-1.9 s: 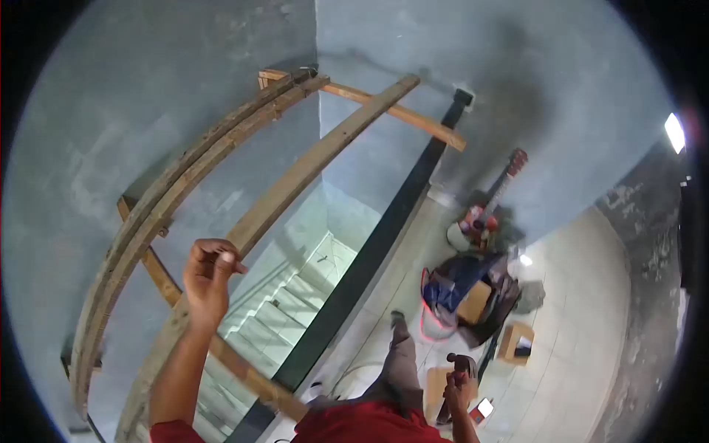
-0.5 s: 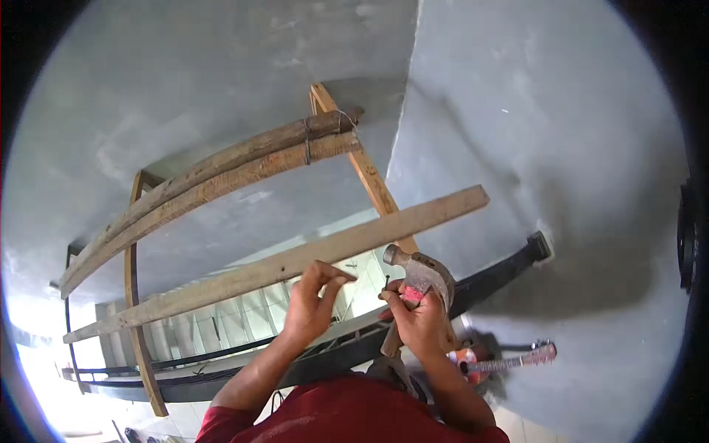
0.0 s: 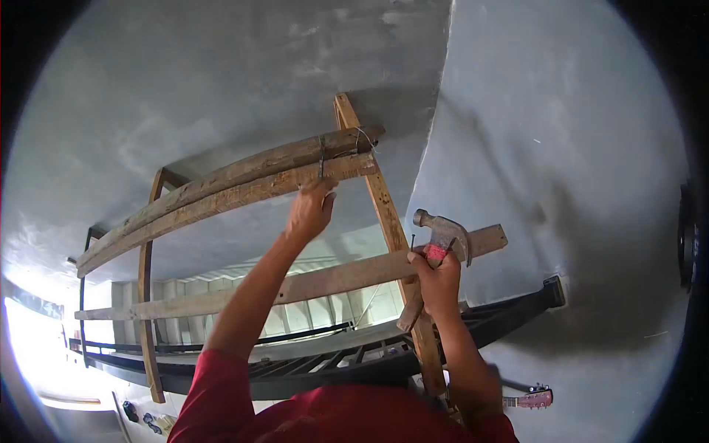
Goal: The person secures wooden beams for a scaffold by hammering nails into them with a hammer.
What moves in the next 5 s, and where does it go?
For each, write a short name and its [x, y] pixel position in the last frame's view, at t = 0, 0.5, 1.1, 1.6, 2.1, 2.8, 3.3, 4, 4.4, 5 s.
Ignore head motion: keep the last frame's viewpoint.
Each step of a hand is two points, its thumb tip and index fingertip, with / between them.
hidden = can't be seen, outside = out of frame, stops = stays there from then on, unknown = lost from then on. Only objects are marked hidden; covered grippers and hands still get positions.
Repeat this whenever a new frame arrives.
claw hammer with pink string: [432, 261] [405, 170] [388, 157] [421, 175] [417, 205] [415, 239] [407, 300] [369, 333] [354, 322] [330, 329]
metal nail: [412, 241] [388, 157] [371, 149] hidden hidden hidden hidden hidden hidden hidden
left hand: [331, 194]/[335, 185] [360, 166]/[356, 147] [369, 149]/[369, 149] [364, 154]/[364, 152] [362, 152]/[362, 151] [363, 148]/[361, 147] [330, 153]/[332, 157] [372, 313]/[386, 314] [358, 287]/[373, 293] [332, 291]/[349, 290]
right hand: [412, 255]/[415, 255] [388, 162]/[393, 162] [371, 155]/[382, 153] [402, 167]/[410, 172] [402, 192]/[410, 199] [402, 225]/[412, 230] [395, 301]/[411, 289] [356, 346]/[386, 323] unknown

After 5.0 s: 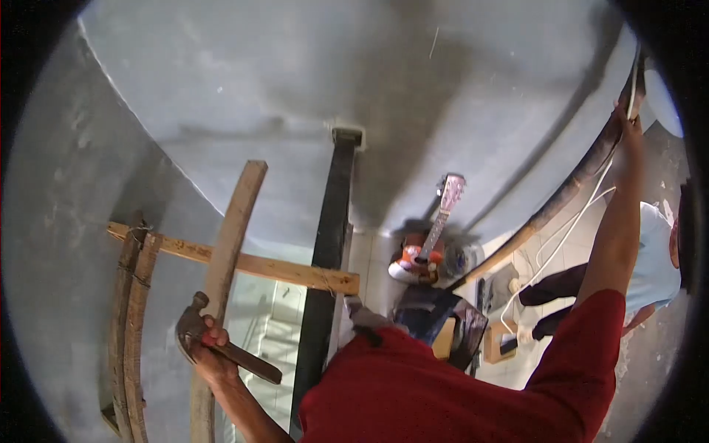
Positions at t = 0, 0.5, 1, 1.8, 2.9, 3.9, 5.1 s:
claw hammer with pink string: [219, 346] [212, 339] [212, 304] [228, 346] [214, 341] hidden [229, 321]
wooden pole with light bulb and cord: [593, 161] [580, 182] [586, 175] [596, 156] [569, 176] [578, 185] hidden
left hand: [185, 324]/[195, 312] [187, 318]/[190, 311] [199, 300]/[210, 296] [195, 326]/[202, 318] [194, 314]/[199, 307] [210, 293]/[219, 291] [207, 298]/[212, 286]
right hand: [616, 105]/[622, 105] [610, 98]/[633, 117] [612, 109]/[636, 126] [608, 102]/[628, 113] [614, 86]/[640, 96] [622, 104]/[635, 116] [474, 152]/[471, 157]

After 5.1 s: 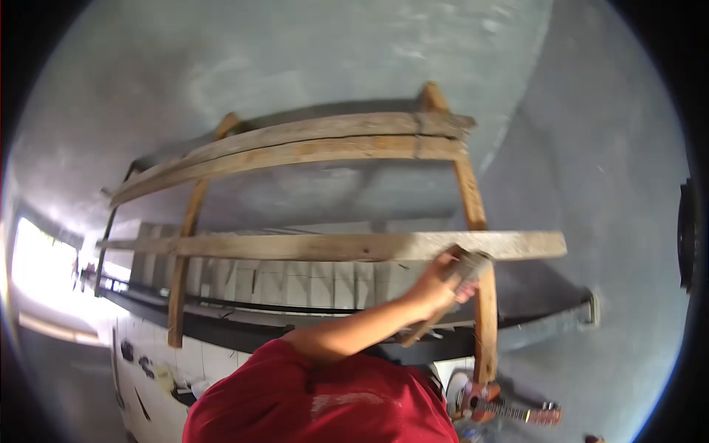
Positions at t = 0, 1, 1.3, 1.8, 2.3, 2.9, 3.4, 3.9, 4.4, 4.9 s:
claw hammer with pink string: [452, 290] [530, 265] [541, 244] [527, 223] [506, 151] [487, 142] [485, 143] [485, 144] [511, 148] [490, 133]
left hand: [472, 265]/[478, 261] [453, 162]/[454, 163] [460, 133]/[460, 134] [453, 137]/[455, 135] [455, 139]/[457, 135] [455, 140]/[458, 136] [457, 141]/[459, 136] [453, 140]/[458, 135] [443, 138]/[434, 125] [443, 159]/[424, 141]
right hand: [604, 442]/[598, 440] [511, 272]/[517, 271] [526, 249]/[530, 249] [516, 229]/[521, 225] [504, 158]/[508, 150] [484, 147]/[490, 145] [483, 146]/[489, 144] [481, 147]/[488, 148] [505, 151]/[510, 157] [485, 135]/[492, 137]

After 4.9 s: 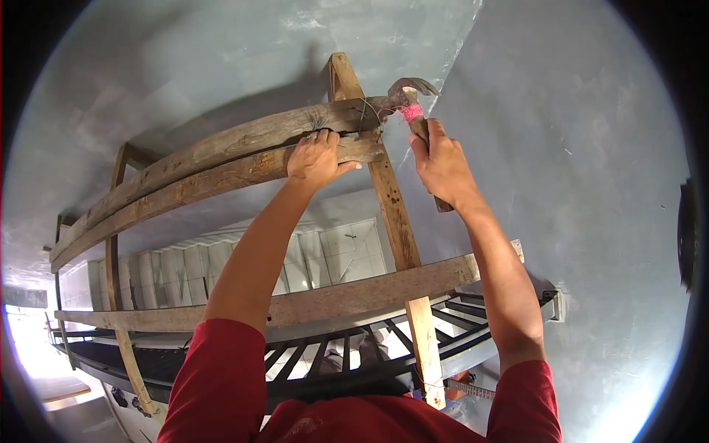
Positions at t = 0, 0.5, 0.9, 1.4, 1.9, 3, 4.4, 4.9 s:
claw hammer with pink string: [421, 133] [440, 129] [476, 192] [482, 247] [484, 232] [464, 197] [409, 136] [407, 134]
left hand: [358, 166]/[330, 142] [358, 171]/[331, 145] [330, 150]/[336, 131] [328, 125]/[331, 118] [359, 131]/[350, 119] [356, 134]/[365, 128] [373, 135]/[375, 131] [375, 135]/[379, 130]
right hand: [413, 138]/[424, 137] [432, 133]/[443, 138] [467, 194]/[462, 189] [474, 229]/[472, 221] [475, 232]/[476, 237] [455, 201]/[458, 206] [407, 148]/[420, 143] [407, 147]/[417, 142]

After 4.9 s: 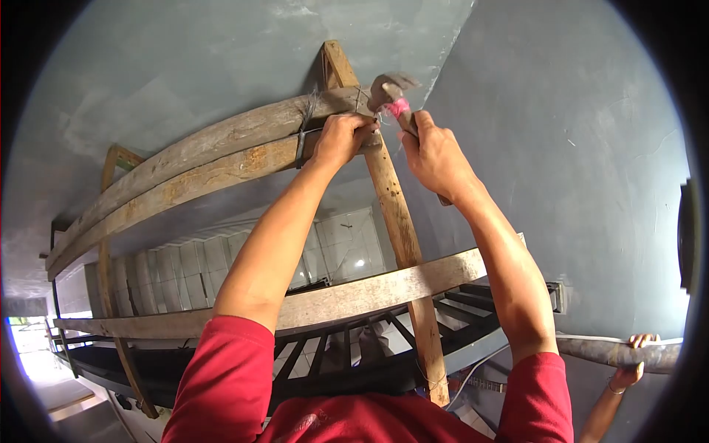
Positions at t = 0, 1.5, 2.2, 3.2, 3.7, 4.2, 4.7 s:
claw hammer with pink string: [408, 125] [404, 126] [405, 119] [416, 97] [425, 100] [426, 112] [423, 116]
left hand: [372, 126]/[376, 121] [353, 160]/[333, 134] stops
right hand: [408, 139]/[418, 134] [403, 135]/[415, 133] [404, 130]/[416, 131] [413, 101]/[425, 101] [418, 111]/[433, 111] [412, 121]/[430, 121] [411, 124]/[429, 126]

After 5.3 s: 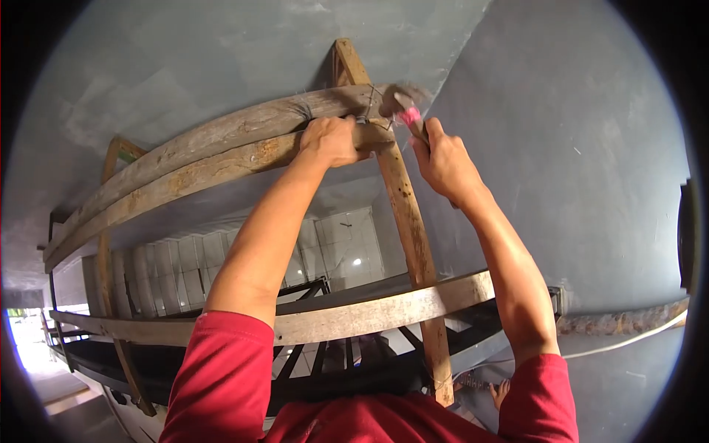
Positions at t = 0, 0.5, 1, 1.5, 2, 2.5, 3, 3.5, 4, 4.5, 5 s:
claw hammer with pink string: [419, 131] [432, 117] [444, 106] [451, 95] [465, 84] [468, 88] [511, 63] [422, 140] [417, 141] [423, 130] [422, 130]
right hand: [416, 142]/[431, 141] [429, 123]/[442, 125] [436, 122]/[450, 120] [439, 106]/[457, 109] [449, 88]/[468, 97] [450, 92]/[470, 100] [499, 80]/[498, 65] [422, 158]/[434, 153] [421, 158]/[433, 153] [424, 146]/[437, 140] [422, 149]/[435, 143]

